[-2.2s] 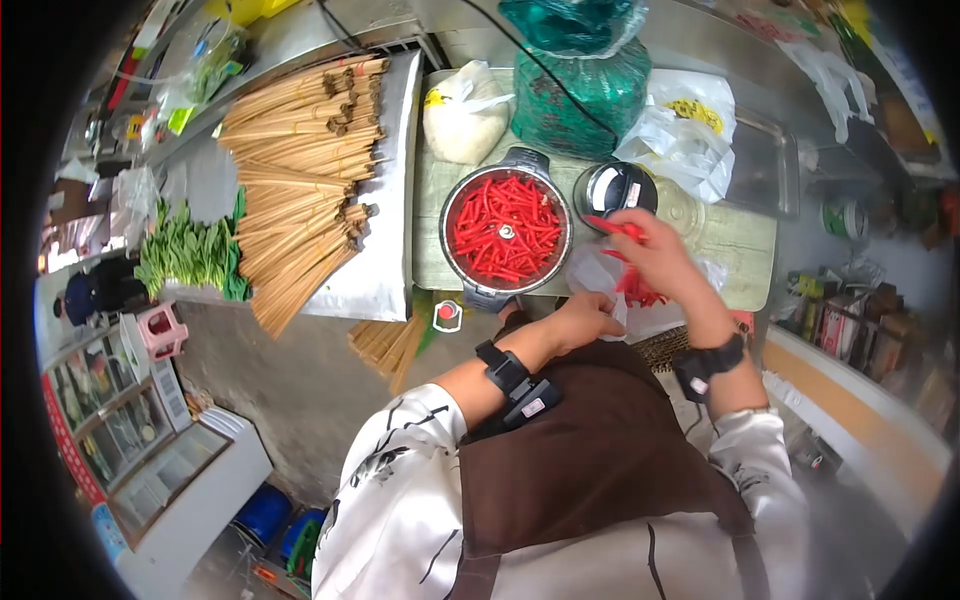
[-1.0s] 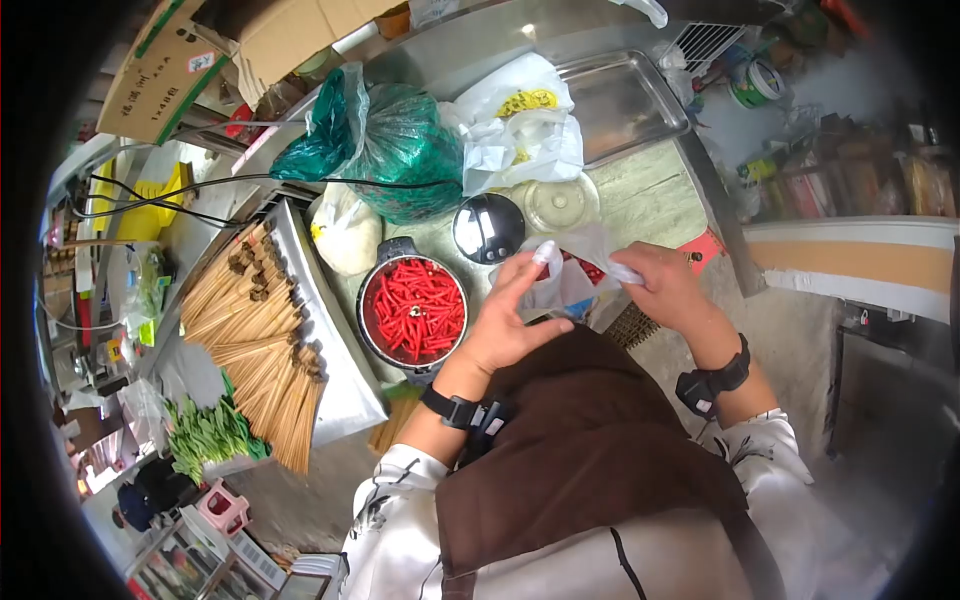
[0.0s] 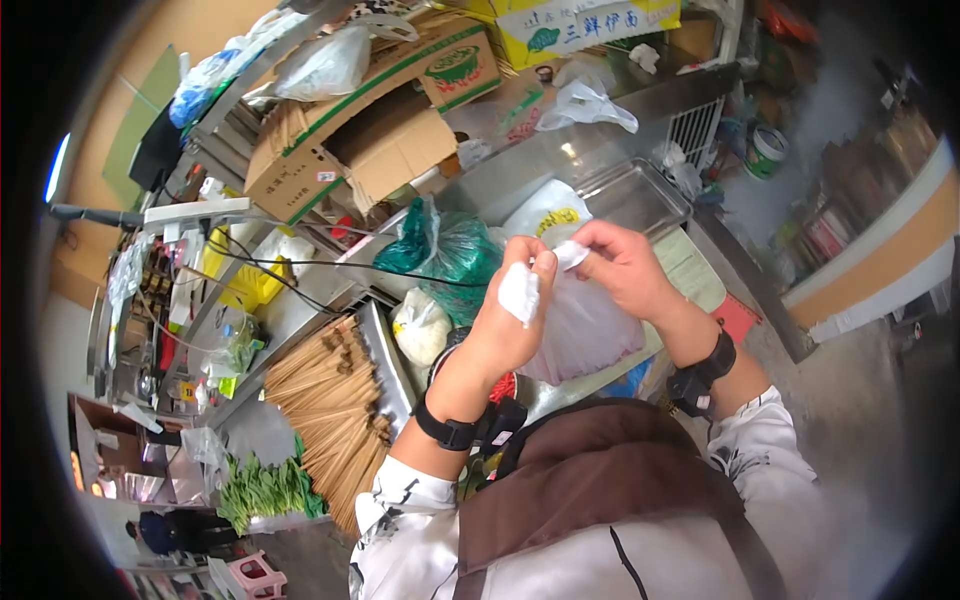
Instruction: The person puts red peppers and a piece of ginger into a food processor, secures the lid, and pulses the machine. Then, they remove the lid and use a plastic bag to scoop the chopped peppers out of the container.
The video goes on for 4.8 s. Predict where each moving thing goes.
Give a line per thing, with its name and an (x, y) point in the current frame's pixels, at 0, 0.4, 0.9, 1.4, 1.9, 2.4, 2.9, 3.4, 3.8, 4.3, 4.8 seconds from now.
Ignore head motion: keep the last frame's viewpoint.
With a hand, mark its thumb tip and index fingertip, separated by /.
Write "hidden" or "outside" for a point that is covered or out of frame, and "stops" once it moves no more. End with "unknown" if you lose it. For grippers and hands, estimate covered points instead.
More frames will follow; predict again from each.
translucent plastic bag of red peppers: (579, 327) (525, 379) (521, 424) (435, 471) (427, 426) (443, 417) (481, 448) (545, 387) (531, 385) (533, 415) (561, 362)
left hand: (546, 259)/(548, 259) (514, 306)/(530, 326) (481, 422)/(479, 424) (403, 448)/(403, 426) (330, 450)/(338, 460) (322, 469)/(329, 485) (446, 434)/(437, 398) (490, 431)/(495, 409) (498, 420)/(498, 413) (499, 403)/(493, 391) (553, 391)/(550, 383)
right hand: (571, 260)/(567, 253) (558, 305)/(559, 299) (477, 394)/(444, 378) (419, 378)/(382, 375) (459, 323)/(453, 318) (462, 326)/(458, 338) (422, 399)/(407, 410) (451, 421)/(415, 353) (524, 441)/(522, 432) (511, 390)/(495, 383) (582, 381)/(581, 370)

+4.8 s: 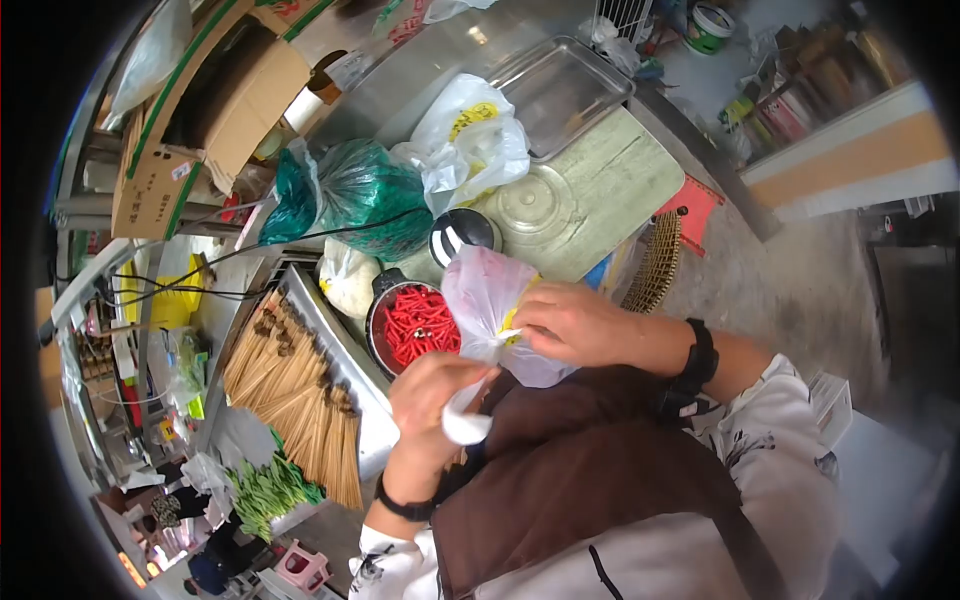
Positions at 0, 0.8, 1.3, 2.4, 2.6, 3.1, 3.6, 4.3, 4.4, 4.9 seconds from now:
translucent plastic bag of red peppers: (498, 312) (603, 173) (617, 189) (627, 179) stops
clear plastic food processor lid: (533, 206) (533, 206) (533, 206) (438, 250) (358, 325) (402, 346) (410, 332) stops
left hand: (490, 376)/(482, 374) (466, 319)/(461, 306) (463, 345)/(455, 337) (414, 379)/(419, 367) (375, 397)/(388, 384) (393, 386)/(391, 376) (392, 375)/(385, 362) (402, 366)/(374, 372) stops
right hand: (528, 340)/(524, 326) (599, 180)/(605, 166) (571, 229)/(579, 225) (487, 217)/(470, 190) (392, 330)/(357, 309) (425, 385)/(401, 389) (432, 385)/(400, 382) (408, 355)/(387, 331) stops

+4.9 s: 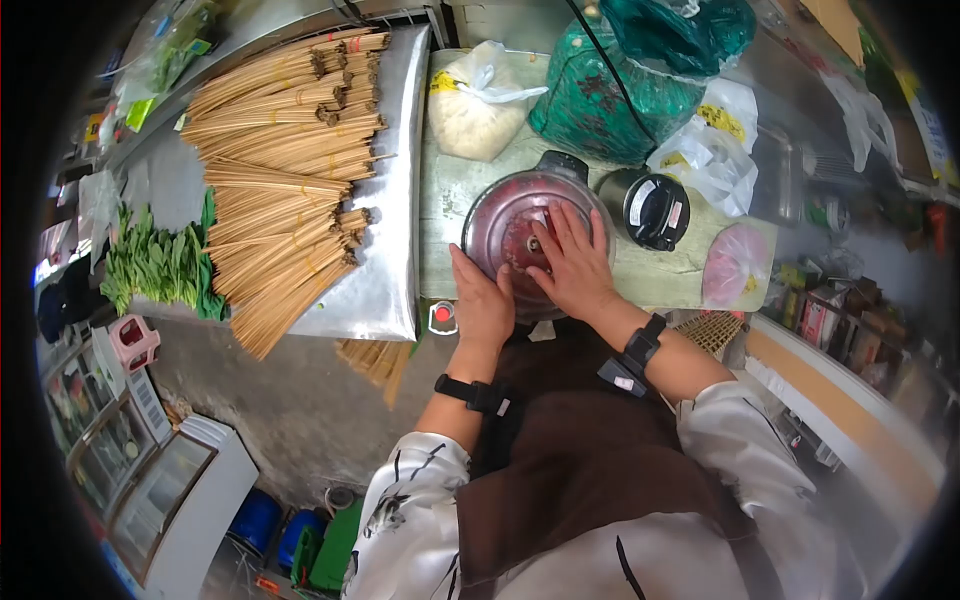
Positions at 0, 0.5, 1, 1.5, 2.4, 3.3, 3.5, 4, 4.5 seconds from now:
clear plastic food processor lid: (534, 243) (534, 241) (532, 241) (519, 231) stops
black and steel food processor motor: (648, 208) (648, 208) (648, 208) (636, 219) (524, 263) (520, 274) (511, 260) (519, 258) (517, 267)
steel food processor bowl of red peppers: (534, 244) (534, 244) (534, 244) (530, 241) (508, 249) (515, 245) stops
left hand: (505, 270)/(450, 249) (500, 259)/(455, 231) (494, 266)/(442, 244) (501, 307)/(489, 302) (472, 296)/(466, 297) (474, 295)/(466, 290) (471, 295)/(465, 294) (473, 295)/(463, 295) (474, 290)/(459, 281)
right hand: (536, 269)/(541, 225) (527, 262)/(531, 217) (615, 246)/(605, 219) (667, 244)/(663, 232) (497, 308)/(515, 256) (521, 330)/(519, 286) (496, 302)/(508, 256) (533, 307)/(527, 264) (505, 306)/(540, 281)

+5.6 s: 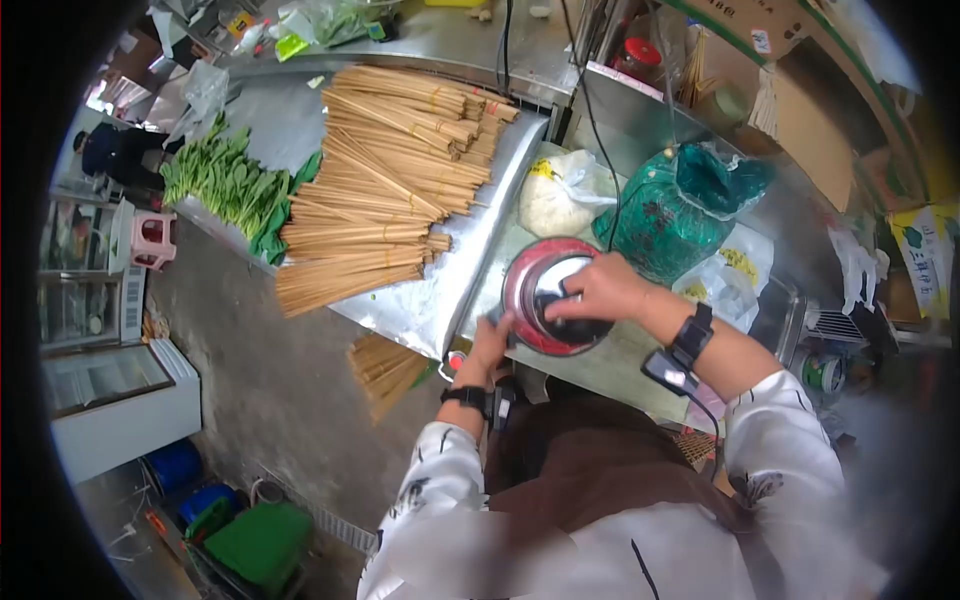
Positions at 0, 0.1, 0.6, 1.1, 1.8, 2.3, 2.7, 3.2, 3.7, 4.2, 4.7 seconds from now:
clear plastic food processor lid: (549, 291) (545, 317) (551, 335) (552, 341) (546, 304) (551, 311) (551, 318) stops
black and steel food processor motor: (567, 297) (564, 330) (565, 350) (564, 359) (553, 310) (565, 323) (565, 329) (570, 329) (571, 338) (569, 338) (566, 328)
steel food processor bowl of red peppers: (554, 297) (550, 324) (557, 337) (559, 343) (554, 305) (556, 315) (558, 325) (561, 325) (559, 336) (559, 339) (560, 331)
left hand: (514, 315)/(498, 321) (511, 350)/(502, 348) (517, 355)/(505, 359) (515, 353)/(501, 358) (518, 311)/(499, 322) (518, 338)/(507, 341) (517, 356)/(502, 358) (519, 346)/(507, 352) (519, 351)/(503, 359) (515, 352)/(501, 357) (519, 345)/(504, 339)
right hand: (552, 318)/(585, 302) (550, 362)/(581, 342) (559, 377)/(591, 355) (558, 385)/(583, 360) (549, 314)/(575, 295) (557, 345)/(590, 329) (561, 361)/(592, 340) (562, 357)/(592, 338) (560, 369)/(592, 349) (558, 369)/(589, 349) (558, 354)/(589, 337)

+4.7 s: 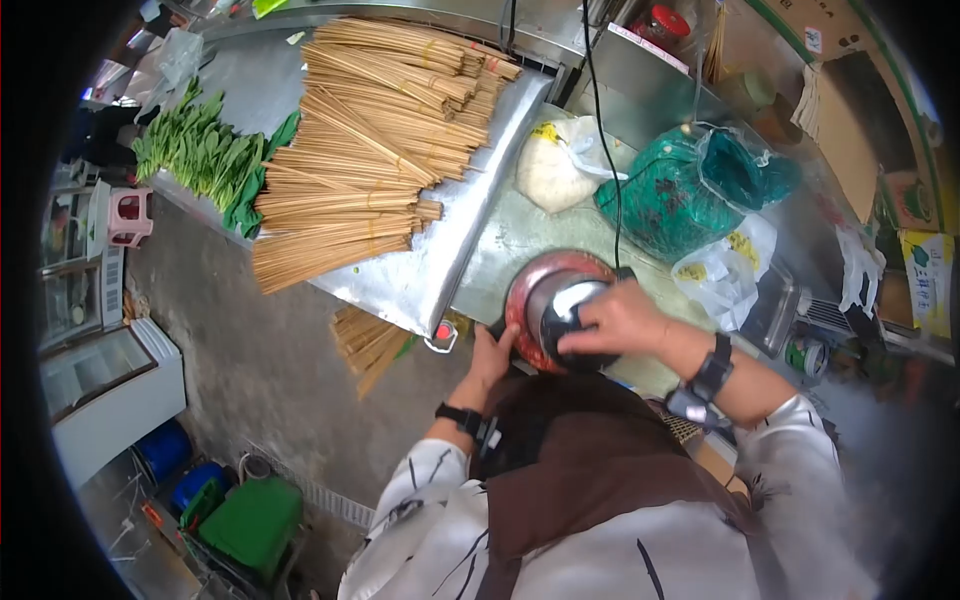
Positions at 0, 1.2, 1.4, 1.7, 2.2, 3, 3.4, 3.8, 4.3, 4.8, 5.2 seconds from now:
clear plastic food processor lid: (557, 304) (567, 273) (566, 316) (571, 287) (566, 298) (559, 278) (563, 308) (561, 340) (562, 339) (564, 339) (564, 303)
black and steel food processor motor: (576, 319) (590, 293) (585, 333) (592, 306) (587, 318) (576, 287) (577, 321) (577, 356) (579, 357) (580, 356) (584, 319)
steel food processor bowl of red peppers: (559, 310) (568, 275) (569, 320) (573, 287) (569, 295) (566, 275) (572, 305) (572, 335) (574, 331) (575, 331) (574, 296)
left hand: (516, 324)/(499, 317) (526, 294)/(500, 299) (528, 331)/(502, 328) (529, 306)/(503, 303) (533, 315)/(505, 311) (527, 283)/(495, 286) (529, 315)/(499, 309) (532, 345)/(502, 344) (534, 338)/(501, 331) (536, 343)/(504, 331) (535, 314)/(504, 314)
right hand: (567, 349)/(599, 329) (581, 318)/(619, 299) (577, 358)/(611, 339) (585, 330)/(621, 313) (581, 345)/(620, 327) (571, 292)/(604, 283) (575, 332)/(609, 316) (578, 379)/(612, 357) (581, 373)/(610, 355) (583, 375)/(613, 357) (587, 338)/(618, 321)

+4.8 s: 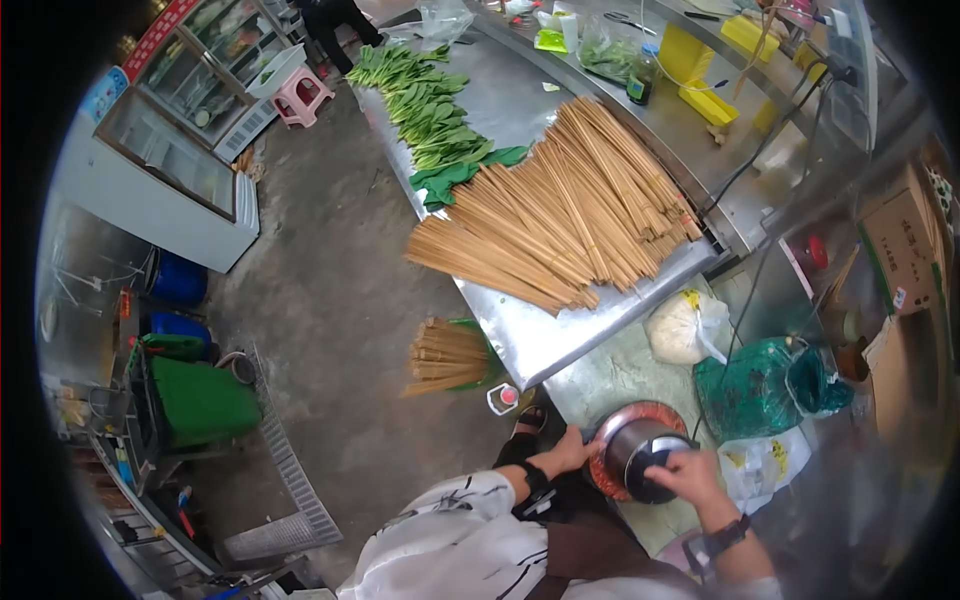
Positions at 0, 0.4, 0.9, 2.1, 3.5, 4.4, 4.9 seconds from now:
clear plastic food processor lid: (634, 449) (651, 422) (653, 420) (654, 422) (657, 428) stops
black and steel food processor motor: (651, 460) (670, 435) (672, 435) (675, 430) (674, 437) (670, 452) (674, 440)
steel food processor bowl of red peppers: (636, 451) (652, 424) (652, 423) (646, 428) (651, 436) stops
left hand: (604, 443)/(580, 422) (618, 421)/(589, 409) (618, 421)/(592, 404) (618, 416)/(594, 401) (622, 429)/(602, 413) (614, 436)/(594, 420) (614, 430)/(589, 418)
right hand: (647, 475)/(673, 473) (666, 449)/(690, 449) (666, 450)/(692, 448) (668, 435)/(692, 441) (667, 449)/(694, 452) (658, 466)/(685, 468) (663, 453)/(687, 458)

